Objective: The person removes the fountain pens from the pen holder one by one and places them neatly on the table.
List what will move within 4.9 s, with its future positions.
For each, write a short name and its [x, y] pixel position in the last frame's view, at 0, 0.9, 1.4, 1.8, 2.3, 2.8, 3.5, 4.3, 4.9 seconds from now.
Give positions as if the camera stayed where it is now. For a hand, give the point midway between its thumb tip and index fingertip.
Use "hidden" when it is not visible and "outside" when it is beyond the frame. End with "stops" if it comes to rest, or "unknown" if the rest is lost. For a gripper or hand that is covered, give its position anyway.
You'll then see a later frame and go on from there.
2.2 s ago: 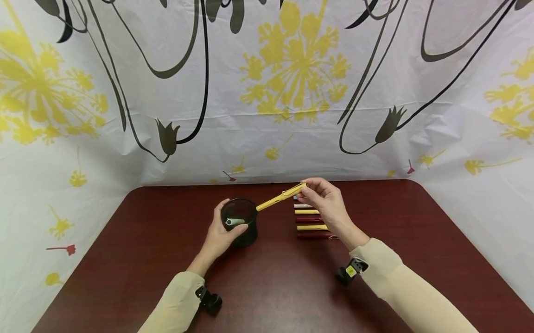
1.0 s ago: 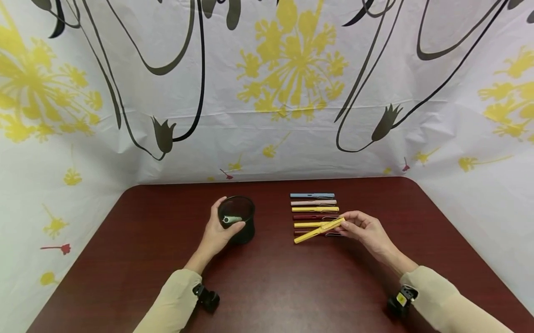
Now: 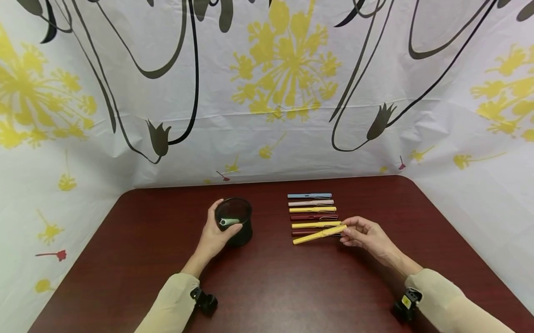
yellow fountain pen: [320, 235] [321, 239] [322, 242] [321, 242] [321, 242] [321, 242] [340, 240] stops
right hand: [349, 229] [350, 239] [349, 243] [349, 242] [349, 242] [347, 239] [288, 214] [229, 219] [226, 224]

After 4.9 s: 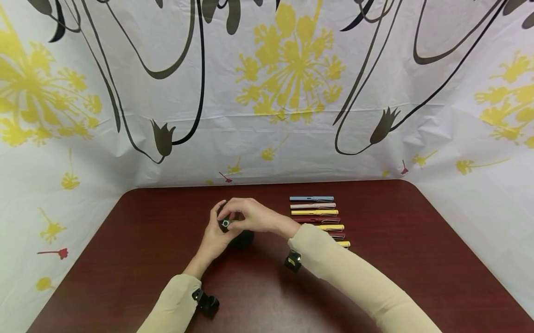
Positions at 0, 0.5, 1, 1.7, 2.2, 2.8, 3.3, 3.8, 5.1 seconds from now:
mint green fountain pen: [226, 223] [226, 223] [224, 222] [224, 222] [224, 221] [225, 221] [240, 208] [268, 190] [323, 231]
right hand: [228, 225] [228, 224] [230, 222] [230, 222] [229, 221] [229, 222] [244, 199] [287, 178] [350, 222]

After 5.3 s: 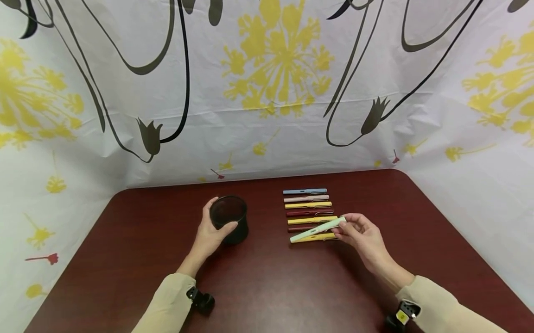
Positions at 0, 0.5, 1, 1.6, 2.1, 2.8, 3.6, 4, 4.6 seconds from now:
mint green fountain pen: [318, 229] [321, 243] stops
right hand: [346, 221] [350, 235] [351, 243] [349, 246] [348, 246] [348, 245] [349, 243] [349, 244] [351, 240]

